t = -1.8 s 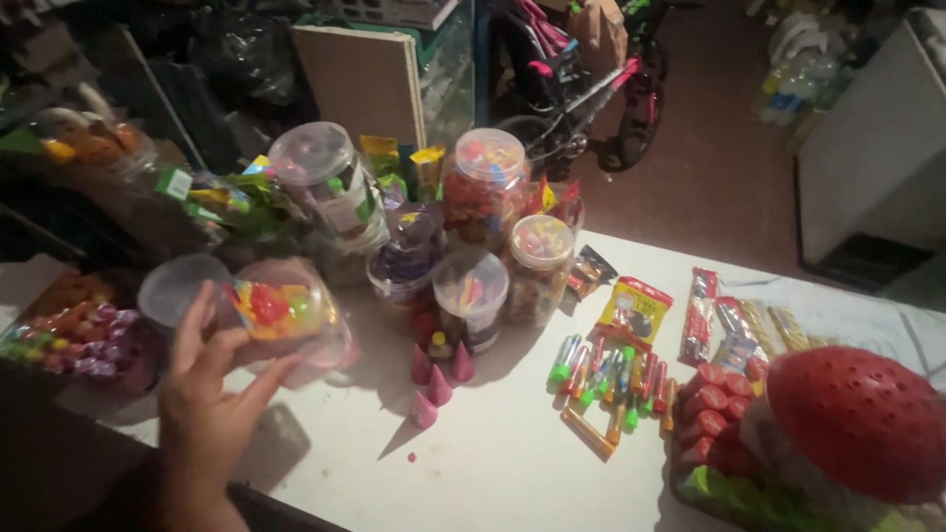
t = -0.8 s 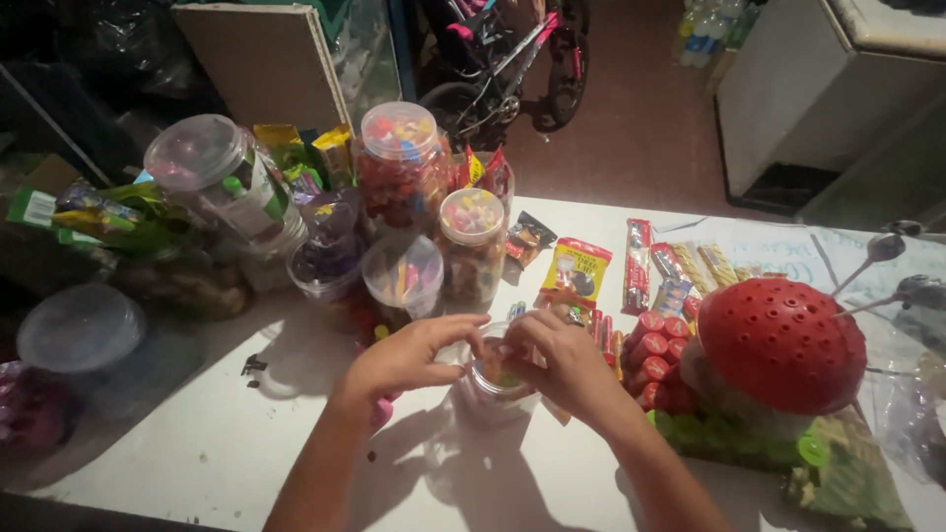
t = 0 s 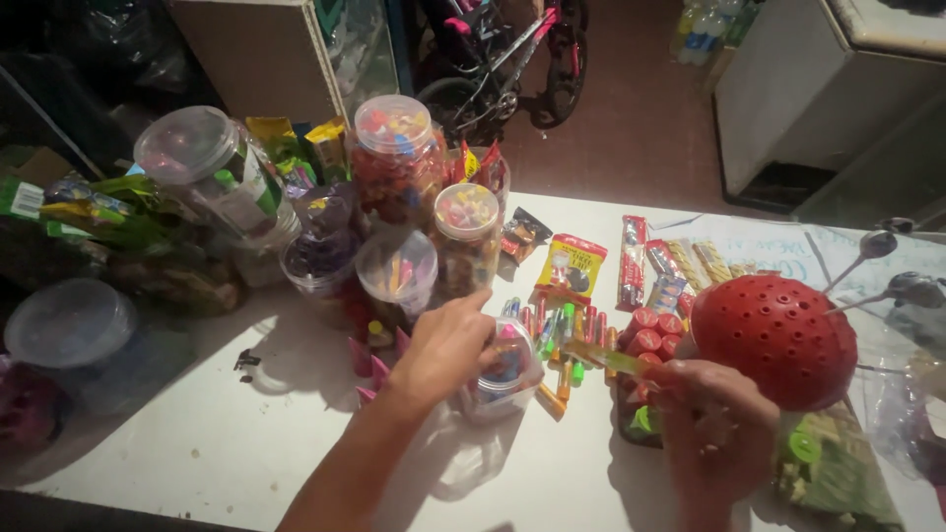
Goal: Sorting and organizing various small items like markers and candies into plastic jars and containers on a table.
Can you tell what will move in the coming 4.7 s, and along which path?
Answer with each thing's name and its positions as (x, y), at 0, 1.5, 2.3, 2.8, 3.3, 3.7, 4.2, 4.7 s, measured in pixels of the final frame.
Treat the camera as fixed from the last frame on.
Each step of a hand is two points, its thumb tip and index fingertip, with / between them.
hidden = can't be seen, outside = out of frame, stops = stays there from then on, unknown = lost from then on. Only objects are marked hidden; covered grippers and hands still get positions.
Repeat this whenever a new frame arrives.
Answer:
yellow candy blister pack: (609, 359) (544, 361) (493, 428) (399, 449) (346, 478) (346, 478) (364, 456) (325, 461)
blue candy blister pack: (506, 352) (522, 308) (439, 400) (391, 396) (399, 405) stops
pink bunny candy pack: hidden (489, 373) (394, 376) (297, 436) (315, 447) (316, 425) (323, 416) (323, 416)
left hand: (498, 352)/(479, 352) (499, 326)/(517, 307) (366, 376)/(393, 372) (289, 438)/(306, 437) (302, 432)/(308, 434) (334, 439)/(312, 424) (368, 480)/(351, 476) (457, 440)/(435, 439)
right hand: (665, 386)/(692, 377) (557, 313)/(567, 272) (507, 394)/(508, 369) (420, 425)/(429, 386) (460, 439)/(443, 415) (502, 335)/(507, 319) (506, 331)/(506, 334) (505, 336)/(530, 348)

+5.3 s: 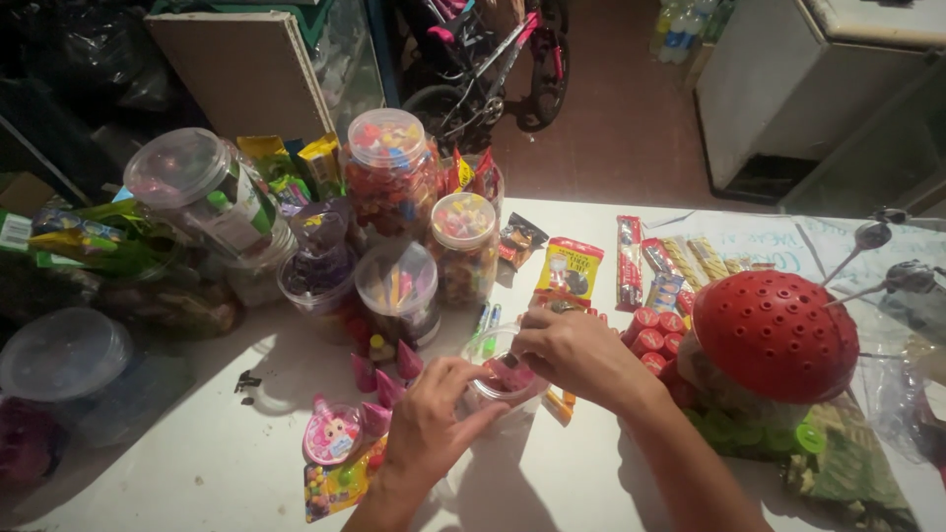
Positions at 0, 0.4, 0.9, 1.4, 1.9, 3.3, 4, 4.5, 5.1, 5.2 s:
pink bunny candy pack: (507, 374) (501, 370) (507, 335) (494, 376) (425, 436) hidden hidden hidden hidden hidden
orange candy tube: (557, 408) (557, 408) (557, 408) (557, 408) (557, 408) (557, 408) (557, 408) (552, 403) (557, 357) (524, 377)
left hand: (504, 410)/(487, 371) (483, 400)/(484, 376) (491, 389)/(482, 344) (486, 381)/(486, 361) (420, 433)/(420, 411) (505, 431)/(472, 349) (506, 427)/(464, 345) (515, 431)/(462, 339) stops
right hand: (525, 354)/(529, 360) (507, 364)/(536, 369) (519, 325)/(527, 334) (521, 358)/(511, 334) (576, 353)/(572, 338) (555, 399)/(546, 391) (584, 354)/(581, 332) (568, 400)/(575, 400) (581, 365)/(583, 362) (549, 377)/(537, 374)

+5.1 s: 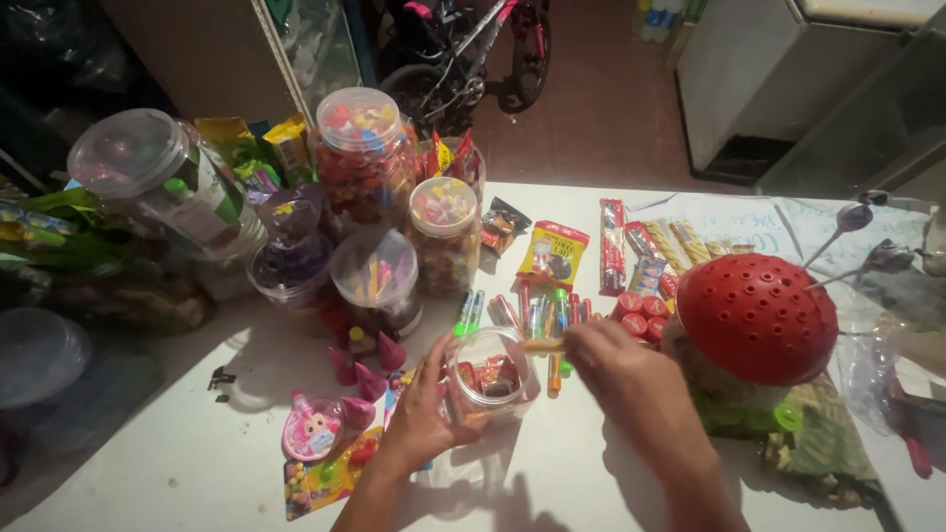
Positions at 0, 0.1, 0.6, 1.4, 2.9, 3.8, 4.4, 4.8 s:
clear square plastic jar: (489, 378) (488, 378) (490, 378) (491, 378) (492, 375) (509, 369) stops
orange candy tube: (542, 346) (509, 368) hidden hidden hidden hidden hidden hidden
orange candy tube: (554, 374) (554, 374) (554, 374) (561, 379) (503, 352) stops
dark candy tube with green cap: hidden hidden hidden (568, 349) (562, 345) (538, 339) (513, 363) (513, 363)
left hand: (497, 429)/(449, 331) (500, 427)/(449, 331) (497, 426)/(453, 332) (496, 427)/(452, 331) (499, 429)/(452, 332) (496, 416)/(475, 326) (458, 372)/(468, 326) (463, 332)/(469, 321)
right hand: (567, 353)/(569, 350) (535, 366)/(523, 363) (526, 343)/(515, 331) (573, 387)/(591, 399) (564, 360)/(577, 360) (556, 352)/(550, 331) (565, 343)/(554, 318) (591, 345)/(591, 329)

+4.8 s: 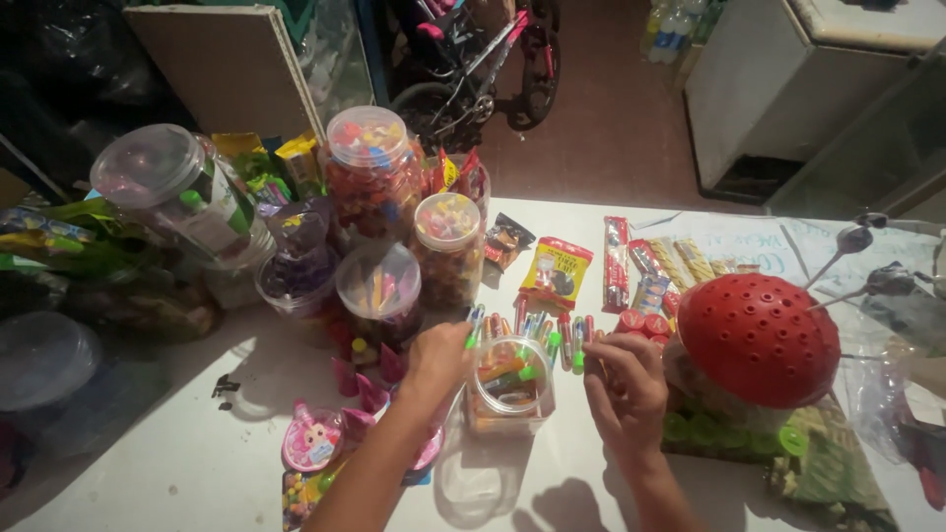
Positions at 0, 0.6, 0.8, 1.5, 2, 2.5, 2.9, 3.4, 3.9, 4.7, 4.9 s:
pair of blue candy tubes with green caps: (475, 325) (470, 324) (469, 322) (516, 368) (512, 382) (512, 382) (512, 382) (512, 382) (512, 382) hidden hidden
left hand: (463, 347)/(470, 336) (442, 341)/(450, 346) (433, 338)/(444, 341) (470, 379)/(492, 371) (497, 369)/(505, 356) (500, 366)/(514, 364) (464, 326)/(480, 317) (485, 327)/(474, 326) (493, 338)/(494, 299) (517, 356)/(522, 337) (496, 338)/(500, 323)
right hand: (587, 364)/(587, 348) (587, 368)/(586, 352) (589, 368)/(589, 350) (591, 365)/(592, 348) (588, 363)/(589, 347) (590, 364)/(590, 346) (583, 366)/(583, 348) (582, 367)/(581, 349) (581, 368)/(580, 351) (567, 366)/(556, 340) (557, 341)/(543, 313)

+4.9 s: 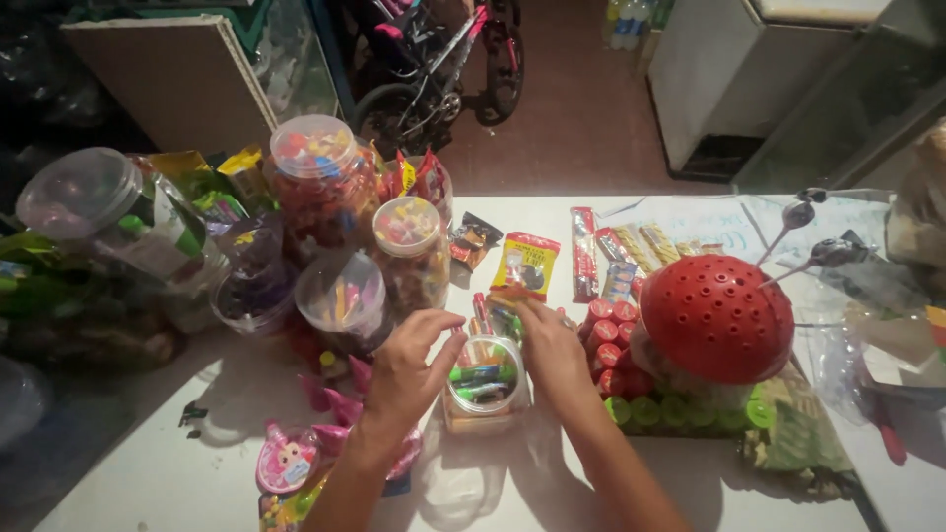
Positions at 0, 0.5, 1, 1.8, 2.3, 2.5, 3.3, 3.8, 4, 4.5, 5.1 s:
orange candy tube: (511, 301) (507, 294) (499, 343) hidden hidden hidden hidden hidden hidden hidden hidden
red candy tube: hidden hidden hidden (532, 341) (533, 327) (531, 326) (480, 353) hidden hidden hidden hidden
red candy tube: hidden hidden hidden hidden hidden hidden hidden (447, 322) (449, 316) (450, 326) (483, 329)
left hand: (462, 339)/(466, 323) (479, 416)/(467, 375) (479, 403)/(454, 311) (476, 401)/(462, 323) (480, 405)/(461, 379) (483, 404)/(467, 375) (479, 409)/(454, 316) (423, 338)/(443, 312) (426, 337)/(460, 325) (425, 328)/(433, 325) (493, 351)/(485, 336)
right hand: (528, 335)/(513, 308) (520, 318)/(513, 298) (533, 345)/(529, 328) (551, 332)/(539, 313) (543, 343)/(536, 332) (549, 342)/(544, 344) (491, 361)/(502, 364) (542, 335)/(535, 315) (532, 346)/(522, 323) (538, 362)/(528, 341) (547, 362)/(542, 345)

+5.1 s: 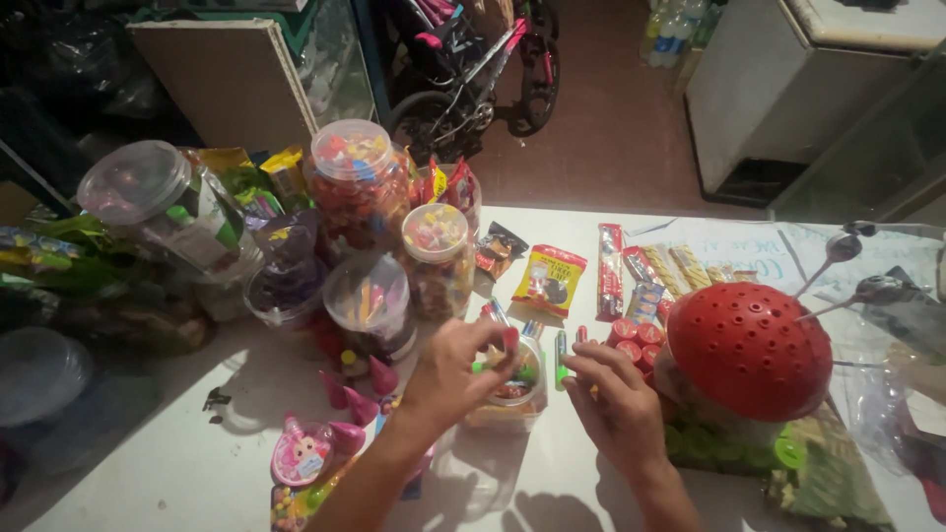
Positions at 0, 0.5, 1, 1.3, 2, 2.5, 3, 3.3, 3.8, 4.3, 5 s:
red candy tube: (507, 341) (508, 361) (508, 380) (508, 380) hidden hidden hidden hidden hidden hidden hidden
green-capped candy tube: hidden hidden (561, 356) (547, 365) (502, 366) (487, 374) hidden hidden hidden hidden hidden
dark candy tube with green cap: (560, 361) (560, 361) (560, 361) (560, 361) (560, 361) (560, 361) (560, 361) (556, 355) (556, 373) (496, 362) (502, 358)
left hand: (515, 365)/(508, 349) (500, 355)/(502, 363) (498, 372)/(501, 353) (490, 406)/(491, 382) (491, 413)/(468, 340) (485, 412)/(454, 336) (484, 409)/(482, 356) stops
right hand: (570, 381)/(566, 364) (575, 377)/(571, 359) (546, 410)/(544, 402) (542, 409)/(542, 408) (554, 383)/(530, 363) (518, 375)/(523, 387) (538, 345)/(534, 349) (560, 374)/(569, 373) (588, 380)/(580, 377) (511, 371)/(527, 380) (588, 354)/(585, 360)

